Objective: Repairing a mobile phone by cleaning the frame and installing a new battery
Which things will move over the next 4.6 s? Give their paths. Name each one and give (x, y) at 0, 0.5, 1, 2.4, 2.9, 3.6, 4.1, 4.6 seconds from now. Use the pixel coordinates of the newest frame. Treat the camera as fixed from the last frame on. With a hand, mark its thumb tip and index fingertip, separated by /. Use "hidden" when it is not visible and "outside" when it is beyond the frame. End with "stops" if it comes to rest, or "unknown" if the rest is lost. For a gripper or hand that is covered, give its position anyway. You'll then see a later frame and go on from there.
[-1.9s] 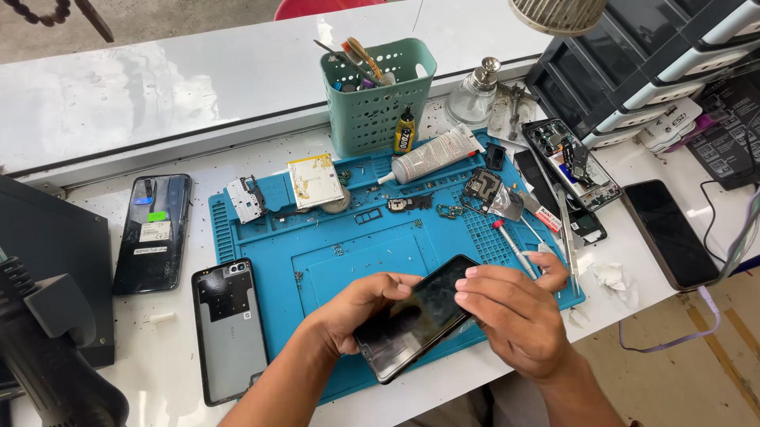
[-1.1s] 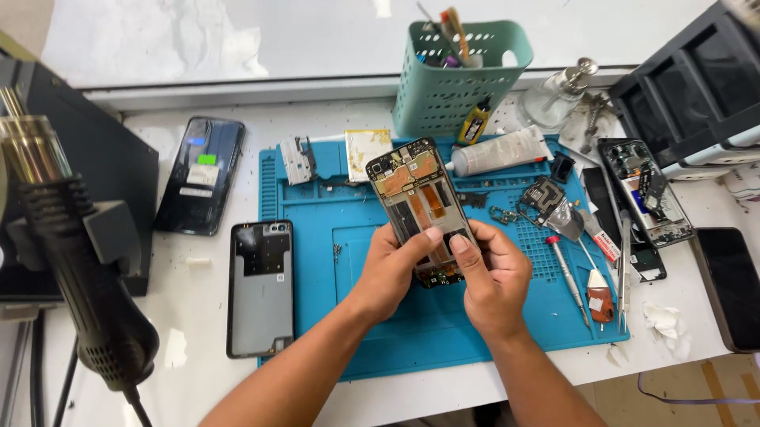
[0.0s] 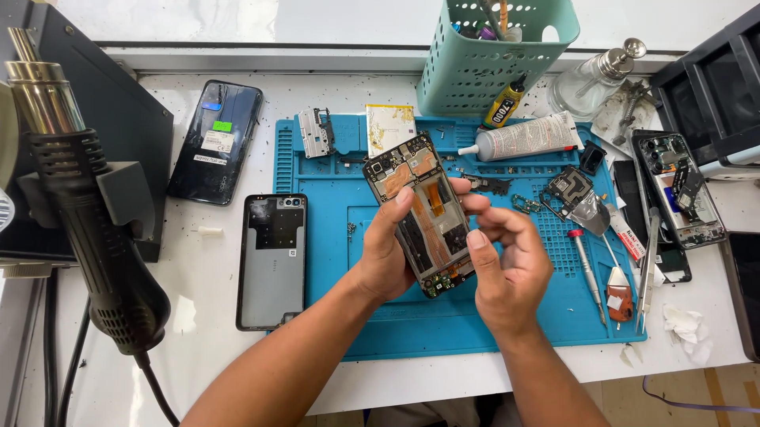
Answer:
opened smartphone with exposed internals: (423, 216) (426, 218) (427, 216) (430, 214) (437, 220) (436, 222) (436, 223) (447, 242)
left hand: (409, 194)/(470, 182) (423, 202)/(472, 187) (418, 199)/(467, 182) (380, 183)/(464, 182) (390, 186)/(472, 190) (390, 182)/(472, 192) (393, 183)/(474, 194) (420, 195)/(486, 212)
right hand: (476, 229)/(485, 213) (484, 225)/(493, 220) (476, 227)/(488, 223) (499, 295)/(485, 254) (501, 290)/(482, 248) (514, 297)/(485, 253) (509, 297)/(476, 253) (466, 255)/(470, 223)

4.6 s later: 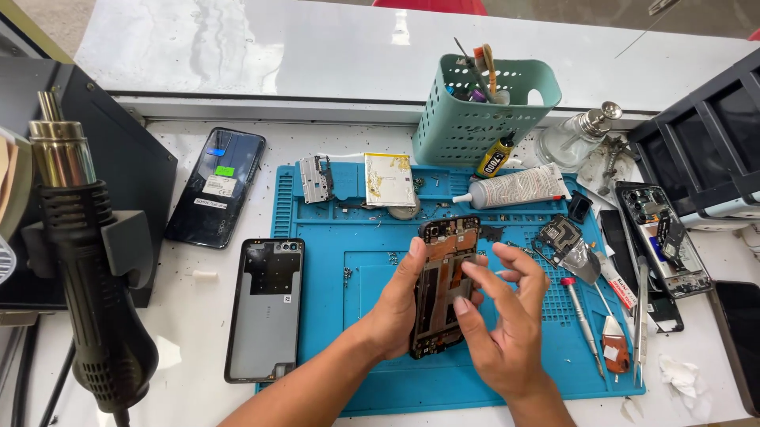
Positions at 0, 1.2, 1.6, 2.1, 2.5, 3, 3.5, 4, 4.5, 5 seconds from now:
opened smartphone with exposed internals: (443, 287) (453, 291) (460, 300) stops
left hand: (418, 241)/(481, 257) (426, 246)/(482, 261) (436, 252)/(492, 263) (436, 251)/(494, 268) (438, 255)/(493, 270) (436, 254)/(495, 272) (436, 254)/(491, 272) (435, 254)/(492, 275) (448, 255)/(486, 266) (459, 256)/(479, 266)
right hand: (462, 301)/(466, 269) (478, 286)/(478, 268) (482, 288)/(495, 249) (485, 278)/(475, 265) (486, 281)/(479, 269) (485, 280)/(473, 263) (484, 281)/(474, 263) (484, 283)/(473, 267) (490, 285)/(483, 275) (487, 286)/(484, 275)

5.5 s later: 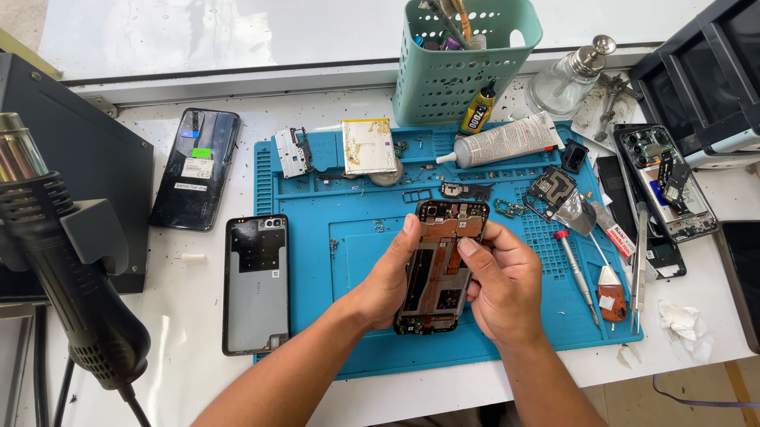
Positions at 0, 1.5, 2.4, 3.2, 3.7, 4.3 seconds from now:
left hand: (416, 216)/(467, 223) (435, 217)/(470, 226) (447, 218)/(476, 235) (437, 215)/(464, 218) (434, 223)/(465, 221) (409, 192)/(466, 230)
right hand: (463, 243)/(457, 233) (457, 241)/(450, 232) (459, 240)/(453, 237) (458, 238)/(445, 226) (461, 240)/(447, 229) (466, 248)/(457, 217)

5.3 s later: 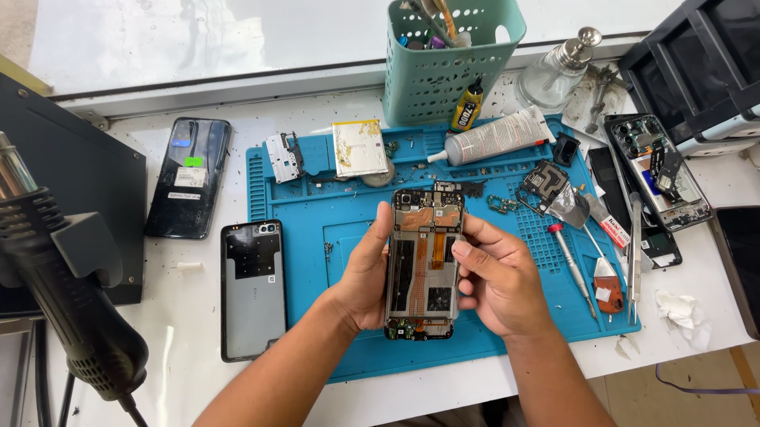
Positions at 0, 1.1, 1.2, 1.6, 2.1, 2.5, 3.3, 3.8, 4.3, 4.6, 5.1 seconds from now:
opened smartphone with exposed internals: (423, 264) (423, 270) (425, 270) (424, 270) (424, 271) (426, 271) (429, 272) (430, 278) (438, 319) (441, 321) (446, 324)
left hand: (384, 200)/(464, 246) (390, 211)/(462, 262) (392, 213)/(463, 247) (390, 215)/(460, 248) (392, 217)/(464, 258) (396, 220)/(464, 257) (391, 217)/(473, 263) (398, 215)/(474, 278) (429, 254)/(494, 314) (434, 253)/(483, 328) (426, 263)/(491, 334)
right hand: (457, 245)/(444, 217) (452, 247)/(435, 220) (453, 245)/(437, 217) (454, 245)/(438, 217) (453, 245)/(437, 220) (458, 245)/(439, 222) (482, 226)/(464, 207) (503, 221)/(476, 204) (461, 166)/(454, 141) (410, 159)/(365, 141) (368, 164)/(347, 157)

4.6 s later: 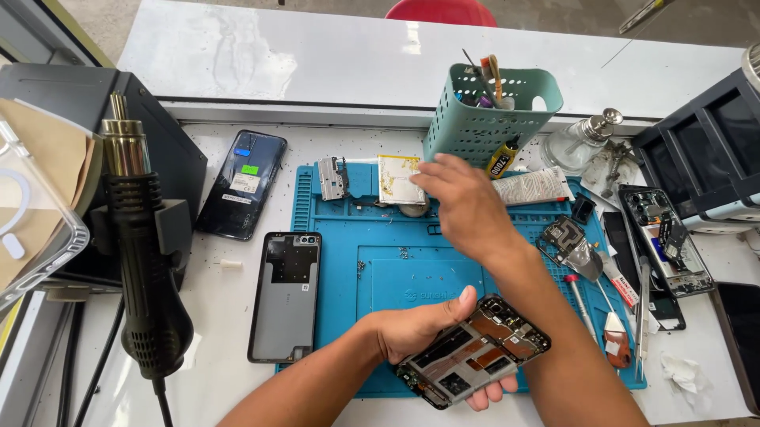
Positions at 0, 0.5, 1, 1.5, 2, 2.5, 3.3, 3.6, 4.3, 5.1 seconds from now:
opened smartphone with exposed internals: (473, 351) (477, 354) (479, 355) (478, 349) (488, 330) (480, 283) (441, 259) (435, 256) (434, 258) (428, 256)
white phone battery with yellow edge: (400, 179) (398, 179) (407, 183) (406, 172) (515, 192) (545, 222) (514, 228) (479, 258) (440, 270) (434, 270)
left hand: (473, 286)/(512, 363) (466, 294)/(516, 371) (466, 290)/(513, 357) (462, 284)/(511, 355) (468, 274)/(516, 331) (445, 235)/(506, 281) (390, 218)/(478, 236) (386, 213)/(471, 221) (380, 220)/(463, 227) (378, 221)/(458, 224)
right hand: (451, 199)/(414, 177) (410, 198)/(393, 189) (412, 193)/(407, 188) (431, 168)/(420, 164) (548, 200)/(548, 166) (583, 221)/(582, 191) (539, 228)/(527, 197) (501, 252)/(500, 222) (477, 271)/(469, 240) (467, 271)/(460, 242)

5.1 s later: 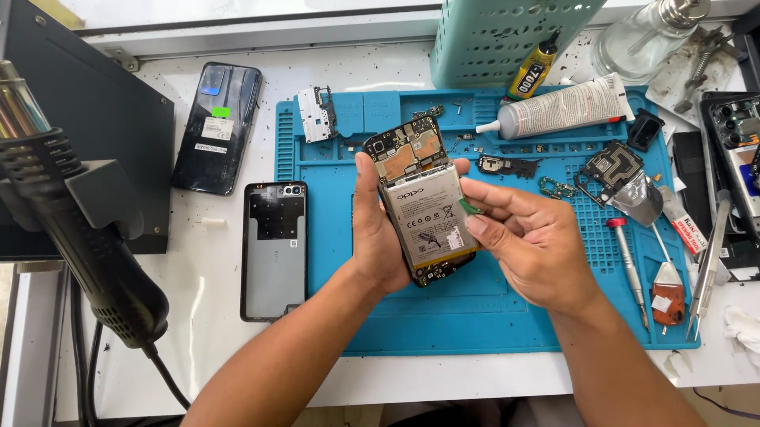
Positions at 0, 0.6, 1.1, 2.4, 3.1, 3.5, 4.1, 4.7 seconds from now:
opened smartphone with exposed internals: (422, 202) (421, 203) (420, 203) (420, 205) (421, 209) (429, 209) (432, 208) (436, 208)
left hand: (354, 161)/(462, 158) (353, 164)/(462, 160) (350, 167)/(458, 163) (350, 164)/(469, 164) (355, 162)/(467, 171) (420, 197)/(470, 170) (416, 203)/(470, 167) (420, 196)/(459, 166)
right hand: (471, 218)/(464, 181) (470, 224)/(468, 192) (464, 216)/(468, 210) (459, 210)/(455, 211) (456, 208)/(458, 204) (483, 199)/(480, 181) (488, 191)/(484, 176) (472, 197)/(458, 190)

